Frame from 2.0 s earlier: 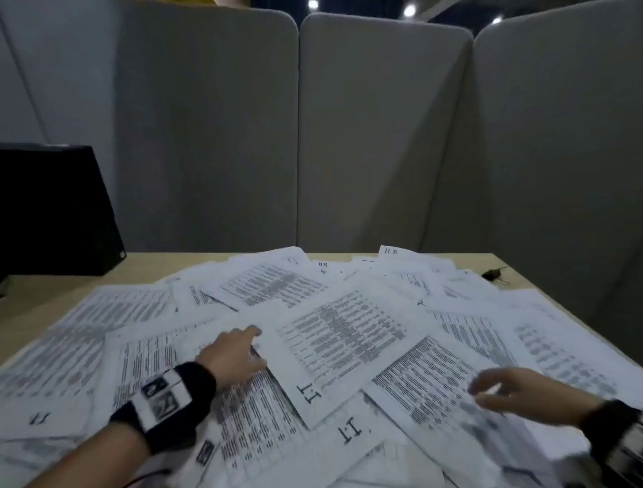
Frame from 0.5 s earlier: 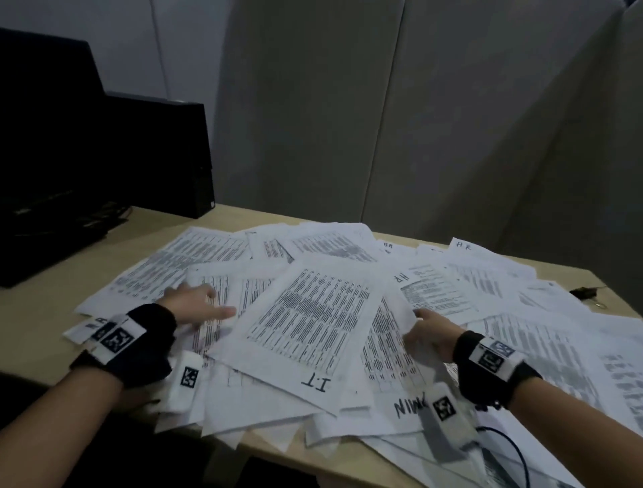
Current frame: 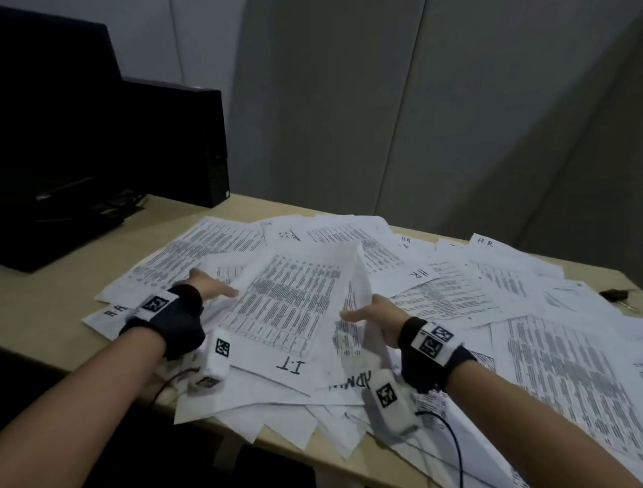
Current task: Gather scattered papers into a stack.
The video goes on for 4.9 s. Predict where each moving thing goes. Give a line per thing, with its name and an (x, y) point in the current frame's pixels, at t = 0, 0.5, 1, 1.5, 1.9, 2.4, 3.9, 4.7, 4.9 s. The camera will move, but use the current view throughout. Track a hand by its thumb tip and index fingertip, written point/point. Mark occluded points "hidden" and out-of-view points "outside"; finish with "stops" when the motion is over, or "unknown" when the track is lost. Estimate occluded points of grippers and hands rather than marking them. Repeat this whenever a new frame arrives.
stack of printed papers: (286, 312) (258, 298) (231, 275) (262, 268) (261, 261) (264, 260) (320, 312) (297, 305) (305, 294)
printed sheet marked HR: hidden hidden hidden hidden hidden hidden (546, 365) (539, 367) (506, 357)
left hand: (237, 294)/(192, 275) (216, 301)/(210, 285) (182, 262)/(172, 259) (215, 263)/(204, 266) (217, 258)/(221, 265) (238, 265)/(232, 270) (283, 286)/(284, 290) (270, 300)/(270, 288) (269, 289)/(269, 280)
right hand: (334, 321)/(347, 313) (322, 292)/(325, 285) (385, 266)/(404, 272) (331, 278)/(325, 270) (314, 265)/(309, 257) (305, 277)/(298, 271) (359, 325)/(372, 293) (517, 350)/(556, 349) (506, 336)/(554, 328)

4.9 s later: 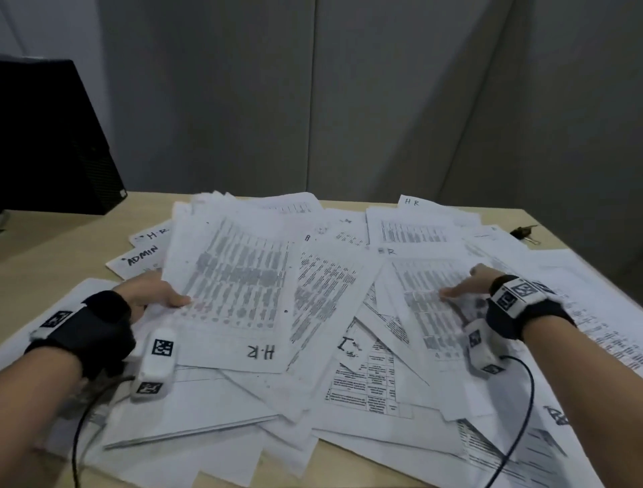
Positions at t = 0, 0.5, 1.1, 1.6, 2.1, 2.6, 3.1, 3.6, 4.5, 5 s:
stack of printed papers: (236, 297) (244, 236) (326, 290) (331, 302) (340, 315) (342, 319) (341, 315) (326, 282) (388, 302) (379, 305)
printed sheet marked HR: (442, 317) (399, 304) hidden hidden hidden hidden hidden hidden hidden hidden
left hand: (190, 302)/(188, 291) (202, 265)/(214, 266) (276, 314)/(287, 304) (289, 283)/(286, 266) (309, 294)/(307, 280) (311, 303)/(309, 282) (298, 288)/(302, 283) (285, 263)/(291, 258) (364, 281)/(344, 265) (338, 293)/(333, 279)
right hand: (440, 294)/(478, 276) (422, 291)/(458, 286) (417, 291)/(418, 281) (404, 309)/(404, 276) (417, 244)/(415, 260) (419, 225)/(411, 244) (419, 252)/(426, 260) (414, 310)/(416, 302) (488, 299)/(486, 290) (472, 321)/(482, 323)

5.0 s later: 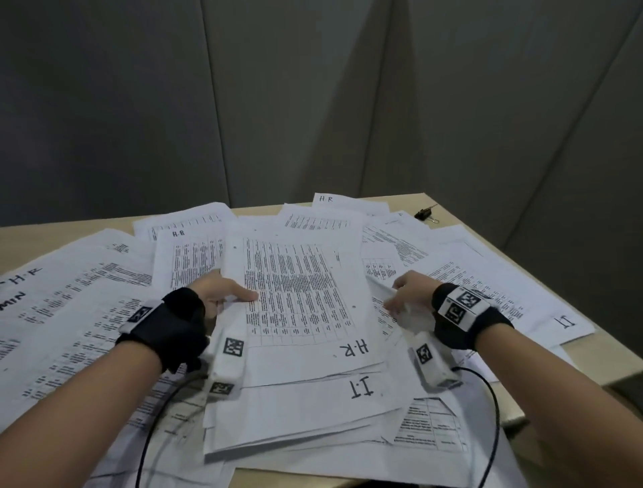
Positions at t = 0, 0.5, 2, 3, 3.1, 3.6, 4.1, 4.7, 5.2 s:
stack of printed papers: (299, 307) (303, 281) (300, 300) (326, 320) (333, 316) (361, 319) (354, 321) (343, 278) (328, 272)
printed sheet marked ADMIN: (472, 287) (472, 287) (472, 287) (444, 321) (444, 344) hidden hidden hidden hidden
left hand: (254, 303)/(250, 290) (265, 253)/(273, 251) (259, 297)/(239, 294) (285, 294)/(271, 291) (290, 296)/(282, 294) (319, 297)/(308, 283) (311, 303)/(309, 292) (308, 260)/(297, 258) (296, 277)/(286, 277)
right hand: (385, 305)/(394, 305) (409, 302)/(412, 299) (367, 304)/(371, 305) (448, 319)/(468, 308) (428, 322)/(435, 298) (408, 290)/(416, 285) (424, 257)/(408, 275) (410, 282)/(412, 284) (417, 279)/(423, 277)

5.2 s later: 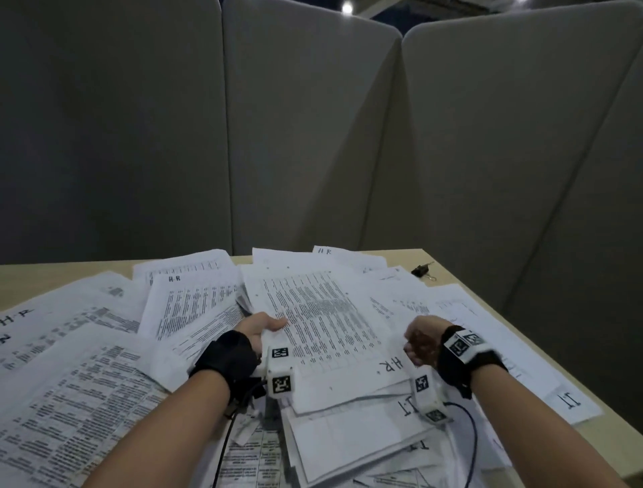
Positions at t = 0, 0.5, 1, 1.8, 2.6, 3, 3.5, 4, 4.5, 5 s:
stack of printed papers: (321, 327) (337, 336) (342, 340) (263, 340) (292, 319) (323, 336) (326, 343) (359, 338) (384, 356) (394, 349)
left hand: (288, 331)/(278, 330) (297, 325)/(276, 313) (300, 315)/(276, 312) (228, 316)/(210, 312) (248, 293)/(256, 299) (279, 323)/(276, 327) (282, 314)/(269, 312) (314, 326)/(306, 326) (338, 341)/(328, 340) (359, 339)/(343, 324)
right hand: (413, 341)/(418, 339) (415, 330)/(423, 337) (417, 354)/(424, 371) (367, 357)/(381, 354) (401, 352)/(402, 343) (393, 337)/(403, 345) (392, 358)/(397, 352) (442, 348)/(455, 349) (460, 337)/(440, 369) (440, 369)/(430, 347)

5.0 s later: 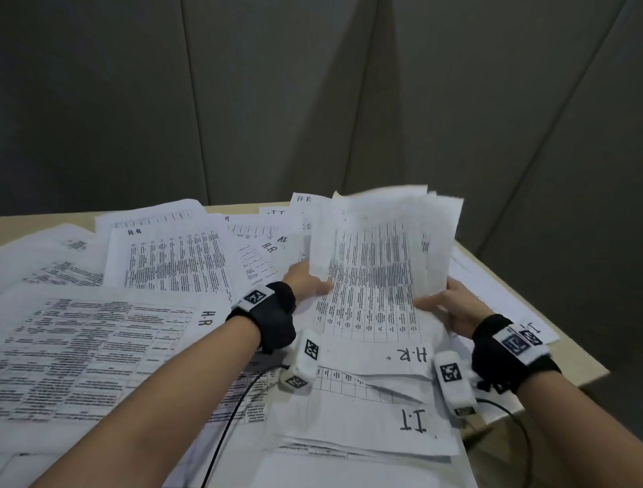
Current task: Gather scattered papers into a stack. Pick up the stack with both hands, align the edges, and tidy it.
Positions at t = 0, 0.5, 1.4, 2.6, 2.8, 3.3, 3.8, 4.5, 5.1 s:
stack of printed papers: (372, 292) (412, 173) (363, 198) (327, 208) (331, 205) (326, 207) (322, 211) (333, 212) (326, 212)
left hand: (338, 284)/(322, 270) (331, 187)/(296, 156) (322, 187)/(314, 158) (278, 56)/outside (279, 2)/(269, 28) outside/(223, 16) (217, 29)/(212, 3) (292, 165)/(265, 113) (273, 106)/(257, 93)
right hand: (415, 307)/(407, 287) (476, 207)/(493, 186) (421, 225)/(416, 197) (386, 166)/(390, 150) (383, 171)/(390, 151) (378, 175)/(380, 152) (374, 194)/(374, 173) (440, 54)/(408, 97) (477, 73)/(436, 104)

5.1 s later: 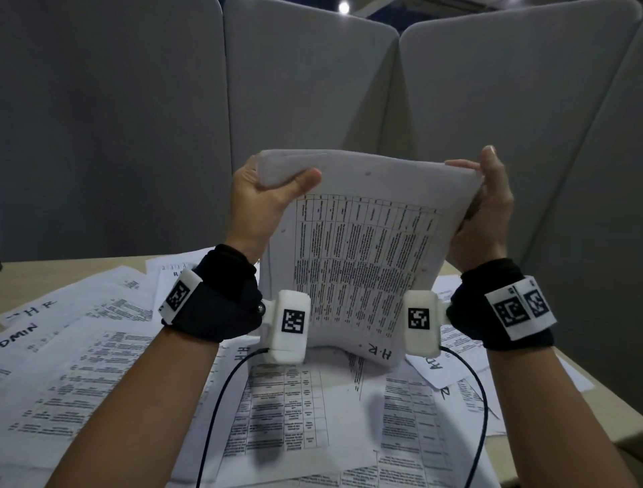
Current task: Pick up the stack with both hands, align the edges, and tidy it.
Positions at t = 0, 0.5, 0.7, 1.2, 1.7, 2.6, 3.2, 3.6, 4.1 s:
stack of printed papers: (357, 257) (346, 248) (347, 247) (207, 292) (158, 401) (142, 365) (56, 383) outside (43, 400)
left hand: (318, 175)/(304, 165) (300, 237)/(290, 227) (302, 273)/(296, 262) (119, 314)/(114, 303) outside outside outside outside outside
right hand: (477, 148)/(445, 170) (374, 270)/(374, 251) (356, 282)/(360, 262) (248, 271)/(253, 272) (180, 355)/(196, 340) (168, 339)/(191, 330) (89, 356)/(133, 344) (36, 356)/(73, 355) (89, 343)/(91, 338)

